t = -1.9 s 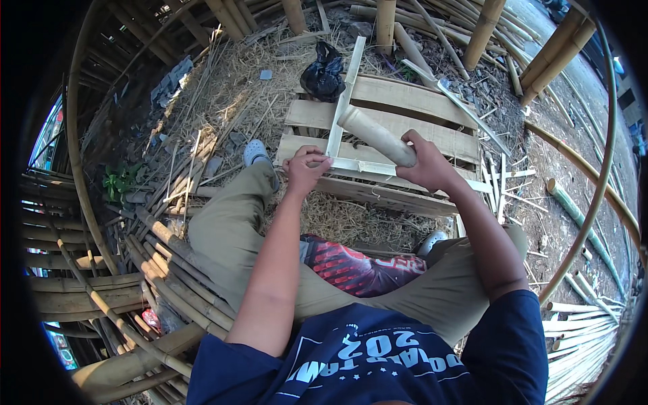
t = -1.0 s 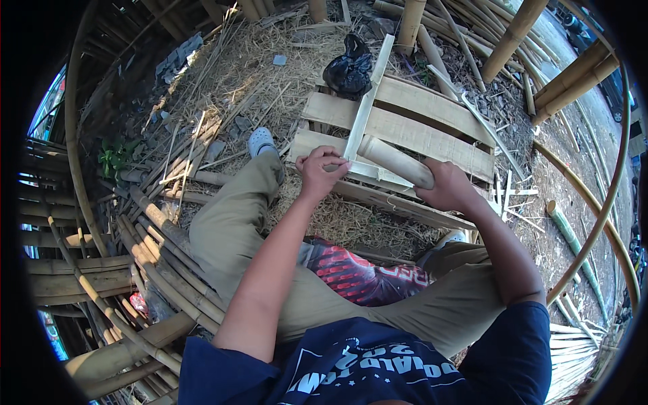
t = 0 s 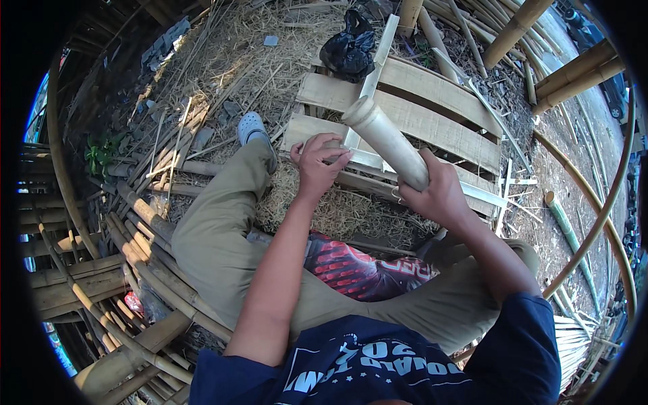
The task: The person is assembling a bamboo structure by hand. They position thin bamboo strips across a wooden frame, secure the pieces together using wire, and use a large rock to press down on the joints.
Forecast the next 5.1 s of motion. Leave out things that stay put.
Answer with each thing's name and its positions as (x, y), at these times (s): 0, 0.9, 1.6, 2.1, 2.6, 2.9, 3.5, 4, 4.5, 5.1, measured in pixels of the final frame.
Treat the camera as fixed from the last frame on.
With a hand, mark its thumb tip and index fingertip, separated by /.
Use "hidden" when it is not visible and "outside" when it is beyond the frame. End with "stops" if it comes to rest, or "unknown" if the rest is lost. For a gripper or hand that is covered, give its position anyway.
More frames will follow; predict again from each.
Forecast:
thick short bamboo tube: (390, 146) (381, 165) (382, 149) (385, 151) (383, 155) (402, 149) (413, 153) (417, 150) stops
longer flat bamboo strip: (390, 167) (443, 187) (454, 193) (454, 193) (450, 198) (408, 179) (421, 172) (423, 170) (421, 169) (418, 166)
right hand: (401, 186)/(413, 166) (395, 197)/(406, 181) (394, 191)/(405, 175) (393, 194)/(406, 176) (390, 198)/(403, 179) (407, 189)/(424, 168) (431, 183)/(437, 157) (431, 184)/(438, 152) stops

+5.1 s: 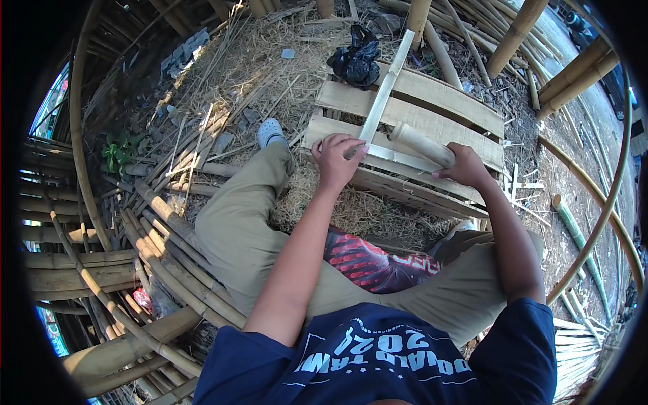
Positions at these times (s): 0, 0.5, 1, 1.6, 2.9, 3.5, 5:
thick short bamboo tube: (425, 147) (418, 130) (408, 139) (414, 132) (386, 118) (323, 147) (234, 198)
black smartphone: hidden hidden hidden hidden (201, 253) (202, 271) (203, 266)
longer flat bamboo strip: (425, 166) (422, 164) (404, 160) (384, 172) stops
left hand: (366, 149)/(360, 144) (366, 153)/(360, 143) (367, 155)/(359, 144) (217, 147)/(214, 129) (224, 252)/(211, 258) (223, 268)/(216, 280) (224, 274)/(208, 261)
right hand: (435, 178)/(446, 153) (422, 157)/(438, 154) (411, 161)/(428, 157) (413, 155)/(431, 151) (385, 144)/(404, 145) (324, 193)/(341, 171) (241, 235)/(264, 215)

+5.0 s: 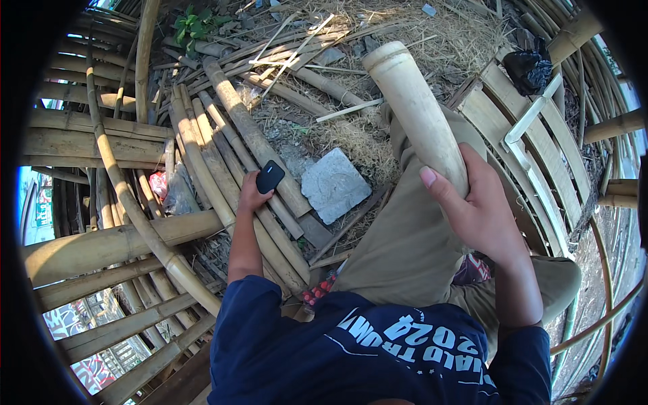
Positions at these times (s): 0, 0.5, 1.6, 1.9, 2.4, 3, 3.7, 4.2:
thick short bamboo tube: (423, 124) (420, 126) (476, 132) (481, 129) (495, 127) (499, 124) (539, 123) (633, 197)
gray stone block: (335, 185) (335, 185) (335, 172) (332, 175) (331, 168) (333, 160) (330, 160) (322, 138)
left hand: (272, 191)/(259, 169) (275, 194)/(258, 167) (333, 201)/(341, 161) (353, 191)/(364, 175) (347, 180)/(358, 165) (342, 170)/(351, 145) (341, 166)/(315, 139) (313, 125)/(285, 112)
right hand: (425, 173)/(439, 160) (424, 176)/(438, 164) (475, 173)/(481, 165) (477, 171)/(482, 167) (493, 167)/(492, 155) (495, 160)/(494, 149) (534, 161)/(525, 154) (640, 186)/(618, 183)

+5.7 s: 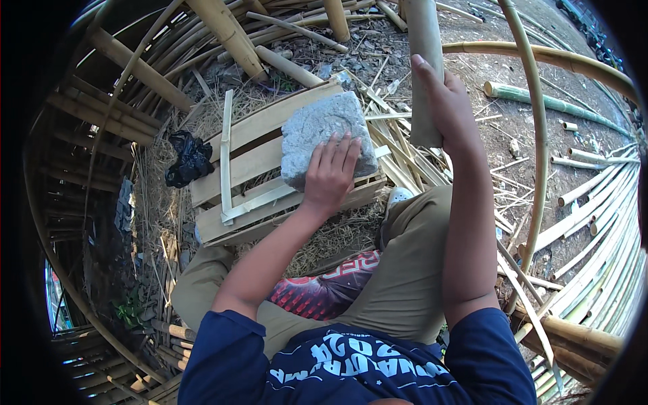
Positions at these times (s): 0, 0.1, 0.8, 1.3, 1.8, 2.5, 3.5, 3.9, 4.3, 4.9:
thick short bamboo tube: (426, 56) (426, 58) (310, 96) (249, 171) (256, 148) (257, 166) (254, 185) (251, 195) (247, 208) (249, 216)
shorter flat bamboo strip: (226, 152) (226, 152) (226, 152) (223, 153) (219, 157) (211, 162) (202, 164) (196, 172) stops
longer flat bamboo strip: (280, 191) (280, 191) (280, 191) (283, 191) (283, 192) (259, 201) (176, 232) stops
left hand: (349, 176)/(356, 139) (353, 177)/(363, 146) (239, 213)/(232, 190) (246, 221)/(235, 206) (247, 222)/(235, 209) (237, 223)/(232, 212) (240, 226)/(242, 198) (238, 227)/(238, 216) stops
right hand: (415, 58)/(415, 82) (415, 59)/(415, 82) (308, 134)/(330, 112) (260, 193)/(271, 172) (265, 172)/(282, 153) (275, 183)/(285, 163) (268, 208)/(281, 187) (265, 215)/(277, 197) (262, 225)/(272, 207) (261, 234)/(270, 216)

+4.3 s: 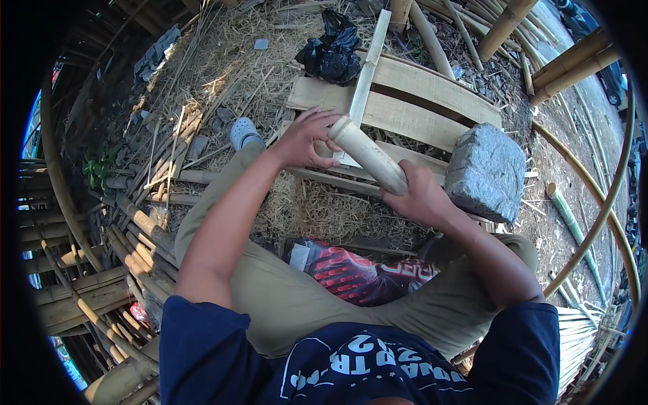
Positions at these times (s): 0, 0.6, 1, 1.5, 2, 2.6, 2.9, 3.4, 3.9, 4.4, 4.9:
thick short bamboo tube: (372, 159) (368, 170) (368, 162) (369, 165) (399, 145) (381, 134) (375, 153) (390, 150) (384, 160) (398, 116) (366, 170)
right hand: (384, 192)/(400, 177) (378, 201)/(392, 185) (375, 199)/(385, 182) (374, 199)/(384, 187) (383, 174)/(385, 178) (386, 187)/(399, 171) (388, 190)/(402, 169) (385, 180)/(393, 174) (385, 186)/(392, 179) (383, 177)/(397, 161) (381, 202)/(395, 185)

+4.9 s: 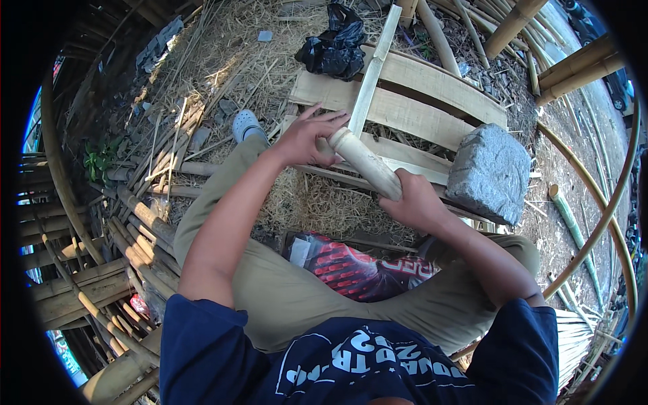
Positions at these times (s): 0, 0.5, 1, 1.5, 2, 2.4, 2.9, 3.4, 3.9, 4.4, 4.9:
thick short bamboo tube: (370, 166) (383, 161) (384, 165) (368, 167) (372, 147) (374, 162) (368, 156) (376, 161) (384, 162) (387, 163) (380, 173)
left hand: (337, 160)/(338, 143) (335, 161)/(335, 144) (335, 162)/(334, 145) (337, 161)/(348, 134) (336, 159)/(328, 145) (335, 162)/(350, 130) (338, 156)/(329, 142) (336, 162)/(330, 147) stops
right hand: (384, 199)/(399, 182) (386, 191)/(395, 186) (384, 192)/(389, 189) (388, 196)/(397, 180) (383, 192)/(397, 170) (389, 196)/(401, 178) (379, 196)/(390, 178) (385, 195)/(397, 182) (384, 182)/(390, 180) (383, 188)/(387, 187) (380, 196)/(386, 194)

